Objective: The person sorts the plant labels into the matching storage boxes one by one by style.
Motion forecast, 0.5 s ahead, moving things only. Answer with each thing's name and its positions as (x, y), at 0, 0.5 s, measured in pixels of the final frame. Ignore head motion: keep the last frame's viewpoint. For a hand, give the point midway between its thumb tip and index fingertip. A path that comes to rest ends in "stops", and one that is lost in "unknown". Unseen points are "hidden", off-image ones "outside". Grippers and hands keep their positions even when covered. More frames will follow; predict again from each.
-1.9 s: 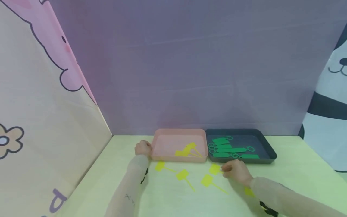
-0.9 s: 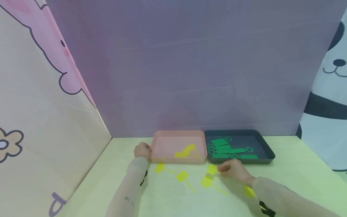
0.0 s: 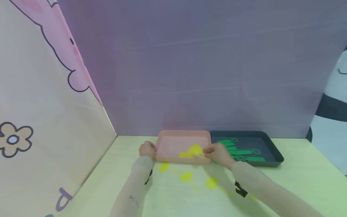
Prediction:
right hand: (204, 153) (197, 149)

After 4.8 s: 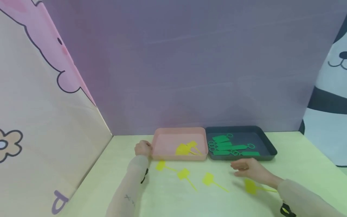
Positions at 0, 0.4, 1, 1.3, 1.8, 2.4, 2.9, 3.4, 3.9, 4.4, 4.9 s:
yellow T-shaped plant label: (252, 187) (252, 187) (252, 187) (251, 186) (251, 183) (246, 183) (236, 175) (214, 163) (200, 154) (192, 148) (188, 150)
right hand: (232, 169) (244, 175) (260, 188) (260, 188) (261, 187) (255, 185) (245, 176) (224, 164) (209, 153) (200, 148) (196, 151)

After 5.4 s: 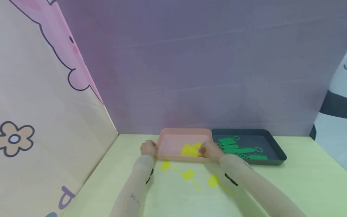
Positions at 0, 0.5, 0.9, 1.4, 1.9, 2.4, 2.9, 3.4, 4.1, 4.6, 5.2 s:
yellow T-shaped plant label: (214, 181) (214, 181) (214, 181) (214, 181) (214, 181) (214, 181) (214, 181) (215, 181) (215, 182) (212, 182) (206, 174)
right hand: (201, 154) (201, 154) (200, 154) (201, 153) (210, 151) (219, 171) (224, 190) (225, 187) (225, 185) (223, 185) (217, 176)

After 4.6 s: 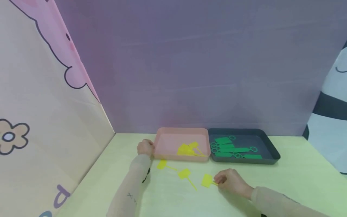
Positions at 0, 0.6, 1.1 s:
yellow T-shaped plant label: (208, 181) (202, 173) (196, 155)
right hand: (218, 183) (212, 174) (205, 158)

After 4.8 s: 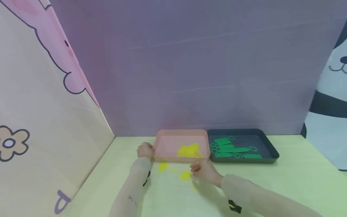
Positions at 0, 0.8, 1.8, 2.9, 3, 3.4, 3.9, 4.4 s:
yellow T-shaped plant label: (186, 175) (185, 176) (186, 177) (188, 177) (188, 176) (189, 175) (191, 172) (191, 159)
right hand: (192, 171) (191, 183) (194, 178) (195, 179) (195, 179) (197, 175) (198, 171) (196, 161)

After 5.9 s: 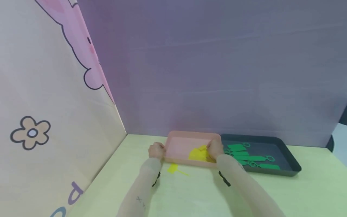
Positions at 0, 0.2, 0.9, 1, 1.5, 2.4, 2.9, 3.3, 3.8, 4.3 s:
yellow T-shaped plant label: (173, 168) (173, 168) (173, 168) (173, 168) (173, 168) (173, 168) (174, 168) (174, 171) (177, 174) (182, 166)
right hand: (209, 148) (208, 149) (207, 150) (206, 150) (196, 155) (182, 173) (181, 172) (183, 175) (187, 176) (192, 170)

